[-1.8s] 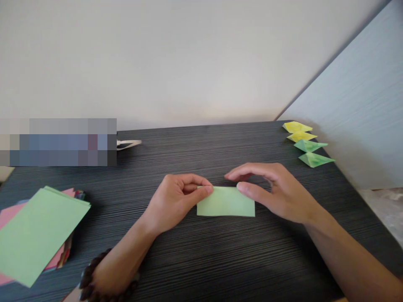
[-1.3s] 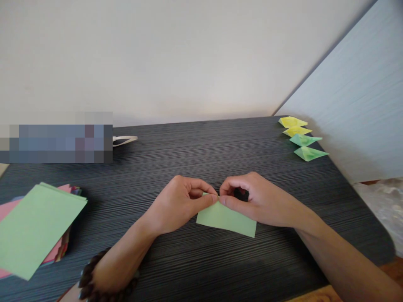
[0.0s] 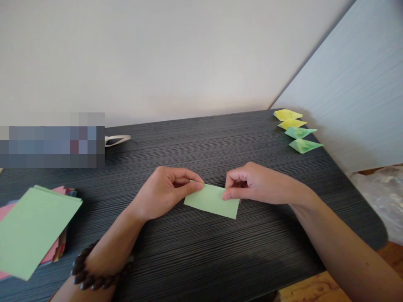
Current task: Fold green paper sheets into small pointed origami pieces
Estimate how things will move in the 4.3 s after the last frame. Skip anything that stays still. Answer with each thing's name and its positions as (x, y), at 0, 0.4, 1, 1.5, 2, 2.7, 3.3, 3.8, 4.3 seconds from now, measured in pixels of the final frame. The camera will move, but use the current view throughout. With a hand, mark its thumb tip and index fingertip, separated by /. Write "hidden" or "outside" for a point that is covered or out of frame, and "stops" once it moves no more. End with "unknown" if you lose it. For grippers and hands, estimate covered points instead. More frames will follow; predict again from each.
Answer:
small light green folding paper: (212, 200) (210, 197) (205, 200) (223, 195) (225, 200) (225, 196) (220, 194) (208, 187) (208, 190)
left hand: (203, 186)/(203, 187) (203, 181)/(202, 184) (204, 189)/(208, 193) (194, 191)/(196, 195) (204, 182)/(204, 183) (198, 186)/(203, 192) (201, 179)/(204, 169) (200, 180)/(205, 179) (192, 169)/(196, 162)
right hand: (222, 198)/(231, 200) (225, 195)/(237, 199) (215, 193)/(215, 197) (234, 181)/(237, 185) (231, 188)/(236, 193) (234, 180)/(238, 185) (231, 181)/(235, 185) (220, 178)/(221, 179) (217, 177)/(217, 178)

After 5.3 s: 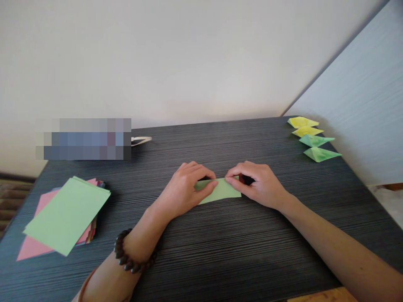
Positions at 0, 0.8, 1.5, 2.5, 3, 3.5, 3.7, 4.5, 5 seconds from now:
left hand: (214, 182)/(215, 182) (211, 176)/(214, 181) (202, 182)/(206, 186) (216, 188)/(222, 180) (210, 188)/(217, 178) stops
right hand: (229, 180)/(228, 182) (229, 178)/(233, 179) (235, 178)/(242, 183) (236, 184)/(227, 178) (236, 190)/(221, 183) stops

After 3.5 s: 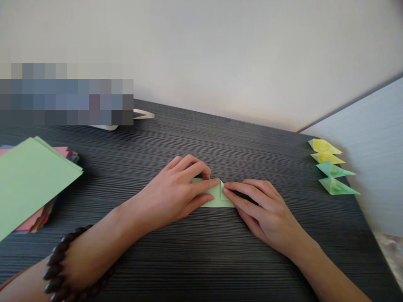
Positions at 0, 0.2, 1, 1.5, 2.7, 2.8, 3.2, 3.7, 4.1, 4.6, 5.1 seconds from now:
small light green folding paper: (213, 194) (214, 193) (214, 194) (215, 194) (220, 198) (221, 198) (218, 193) (218, 192) (217, 192) stops
left hand: (210, 195)/(220, 184) (210, 194)/(222, 183) (211, 193)/(224, 184) (213, 193)/(221, 184) (220, 188)/(220, 186) (221, 188)/(219, 186) (222, 191)/(219, 187) stops
right hand: (239, 204)/(223, 192) (240, 204)/(223, 192) (237, 205)/(223, 192) (238, 206)/(223, 192) (239, 207)/(227, 196) (242, 208)/(228, 199) (241, 203)/(227, 192) (249, 207)/(236, 203) (242, 202)/(229, 193) (252, 208)/(240, 208) (237, 200)/(224, 189)

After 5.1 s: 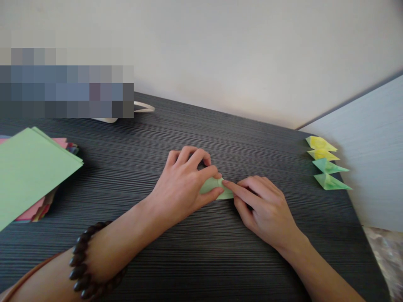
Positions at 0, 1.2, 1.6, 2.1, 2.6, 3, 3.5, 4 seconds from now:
small light green folding paper: (215, 185) (214, 186) (216, 186) (217, 186) (214, 192) (219, 182) (222, 169) (222, 168)
left hand: (221, 187)/(218, 178) (220, 188)/(215, 179) (220, 187)/(217, 180) (219, 188)/(218, 179) (212, 184)/(218, 184) (211, 181)/(218, 170) (216, 186)/(217, 173) (217, 181)/(218, 176)
right hand: (236, 194)/(223, 183) (235, 191)/(224, 183) (237, 193)/(227, 187) (248, 202)/(237, 200) (229, 192)/(228, 180) (221, 209)/(221, 186) (239, 185)/(233, 183) (235, 187)/(229, 183)

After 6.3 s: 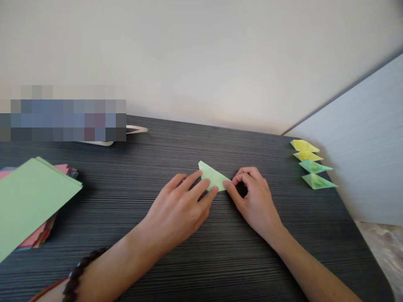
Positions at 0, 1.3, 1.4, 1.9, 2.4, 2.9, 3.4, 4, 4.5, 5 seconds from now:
small light green folding paper: (215, 178) (215, 179) (215, 179) (215, 179) (213, 185) (213, 185) (214, 186) stops
left hand: (209, 201)/(218, 192) (210, 202)/(219, 194) (210, 202)/(219, 193) (211, 202)/(219, 193) (210, 205)/(221, 197) (210, 211)/(216, 204) (214, 212)/(217, 204) (214, 213)/(215, 206) (210, 204)/(212, 205) (204, 194)/(208, 178)
right hand: (227, 183)/(232, 187) (239, 184)/(236, 182) (239, 183)/(237, 183) (237, 187)/(236, 181) (235, 185)/(235, 180) (229, 188)/(232, 181) (229, 190)/(232, 180) (225, 198)/(229, 181) (223, 196)/(224, 178) (225, 191)/(222, 181)

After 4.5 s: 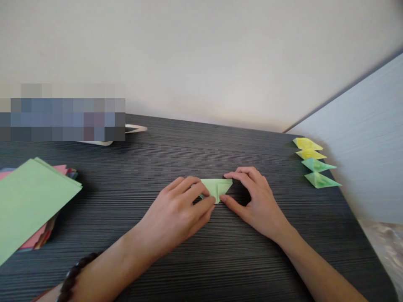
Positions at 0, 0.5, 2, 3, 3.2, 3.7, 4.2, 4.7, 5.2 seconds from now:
small light green folding paper: (214, 188) (215, 189) (212, 199) (213, 203) stops
left hand: (212, 205)/(214, 205) (206, 194)/(209, 178) (201, 190)/(207, 189) (197, 200)/(211, 196) (194, 205)/(208, 200) (195, 214)/(208, 199) (191, 215)/(205, 199) (192, 217)/(210, 200) (189, 217)/(201, 198)
right hand: (225, 196)/(225, 178) (226, 191)/(224, 180) (224, 196)/(220, 188) (230, 201)/(219, 198) (231, 203)/(217, 199) (235, 211)/(222, 201) (236, 215)/(221, 200) (235, 213)/(218, 198) (241, 211)/(224, 200)

